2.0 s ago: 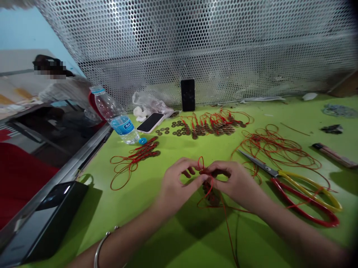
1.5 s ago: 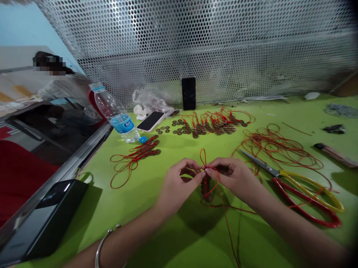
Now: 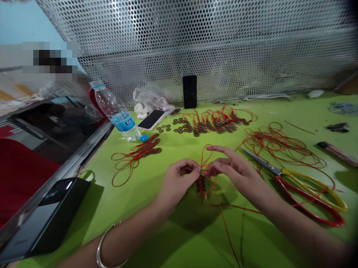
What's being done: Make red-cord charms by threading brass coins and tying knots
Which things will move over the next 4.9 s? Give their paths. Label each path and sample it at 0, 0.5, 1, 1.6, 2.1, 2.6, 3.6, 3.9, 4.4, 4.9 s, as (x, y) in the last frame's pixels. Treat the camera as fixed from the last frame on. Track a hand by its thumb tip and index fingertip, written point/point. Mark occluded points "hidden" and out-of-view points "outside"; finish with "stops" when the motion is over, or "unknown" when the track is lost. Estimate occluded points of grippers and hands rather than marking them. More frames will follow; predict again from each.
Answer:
brass coin charm with red cord: (201, 184) (198, 180) (194, 173) (194, 174) (192, 189) (199, 198) (191, 175) (191, 174) (193, 178) (195, 177)
left hand: (205, 168)/(200, 171) (202, 165)/(198, 168) (193, 157)/(190, 161) (198, 161)/(193, 163) (208, 174)/(204, 177) (224, 201)/(219, 199) (198, 159)/(195, 163) (195, 158)/(192, 160) (201, 162)/(198, 164) (197, 160)/(195, 159)
right hand: (212, 164)/(207, 151) (219, 168)/(216, 176) (279, 124)/(276, 130) (207, 170)/(204, 166) (223, 161)/(217, 158) (185, 120)/(184, 117) (206, 150)/(203, 146) (201, 153)/(201, 155) (195, 164)/(198, 160) (192, 164)/(197, 161)

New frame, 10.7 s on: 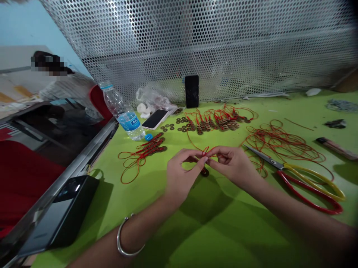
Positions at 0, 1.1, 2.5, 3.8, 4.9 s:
left hand: (206, 159)/(205, 156) (202, 153)/(199, 155) (206, 157)/(201, 153) (209, 162)/(207, 158) (209, 162)/(209, 151)
right hand: (206, 161)/(204, 160) (231, 140)/(226, 140) (211, 156)/(208, 160) (212, 152)/(210, 153) (209, 153)/(207, 150)

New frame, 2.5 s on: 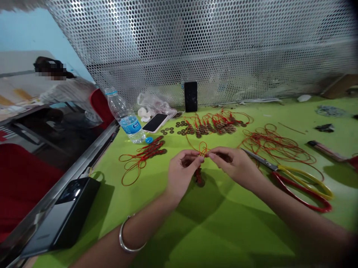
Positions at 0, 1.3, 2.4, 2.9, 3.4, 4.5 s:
brass coin charm with red cord: (199, 173) (205, 175) (205, 175) (206, 176) (205, 175) (203, 174)
left hand: (205, 159)/(200, 155) (208, 163)/(206, 160) (208, 163)/(207, 153) (208, 163)/(209, 156) (207, 163)/(207, 151) (208, 162)/(205, 159)
right hand: (210, 158)/(207, 162) (210, 154)/(209, 155) (208, 155)/(206, 152) (209, 156)/(207, 152) (212, 150)/(209, 151) (207, 155)/(205, 161)

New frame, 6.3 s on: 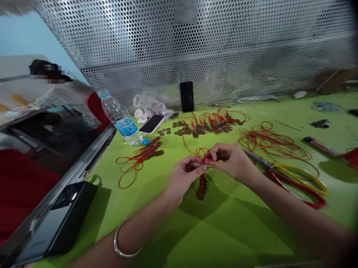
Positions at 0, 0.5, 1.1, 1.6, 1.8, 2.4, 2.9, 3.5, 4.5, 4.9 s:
brass coin charm with red cord: (202, 184) (203, 184) (201, 181) (199, 178) (199, 178) (202, 183) (203, 173) (201, 178) (208, 177) (208, 165)
left hand: (210, 167)/(203, 163) (209, 167)/(202, 156) (210, 168)/(203, 153) (205, 164)/(193, 146) (205, 163)/(193, 146) (204, 163)/(204, 154) (204, 162)/(199, 161) (195, 154)/(193, 157) (135, 132)/(126, 130) (201, 172)/(203, 167)
right hand: (204, 164)/(215, 161) (204, 163)/(214, 162) (204, 163)/(202, 160) (207, 153)/(210, 160) (204, 155)/(212, 157) (202, 163)/(213, 159) (208, 153)/(218, 134) (196, 170)/(197, 169) (202, 171)/(201, 171) (209, 165)/(206, 169)

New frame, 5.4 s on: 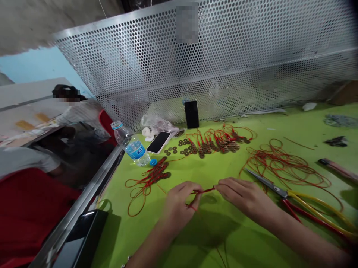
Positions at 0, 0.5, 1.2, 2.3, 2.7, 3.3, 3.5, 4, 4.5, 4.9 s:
left hand: (198, 194)/(204, 194) (176, 206)/(181, 202) (199, 210)/(203, 207) (216, 197)/(215, 184) (215, 196)/(216, 190) (214, 194)/(214, 190) (214, 193)/(216, 192) (217, 196)/(215, 184) (219, 198)/(218, 188) (216, 198)/(215, 186)
right hand: (224, 193)/(215, 190) (224, 183)/(220, 186) (226, 214)/(216, 184) (227, 185)/(220, 178) (225, 188)/(223, 189) (226, 186)/(216, 186) (224, 188)/(215, 186) (223, 188)/(219, 186) (223, 187)/(219, 188) (224, 187)/(220, 184)

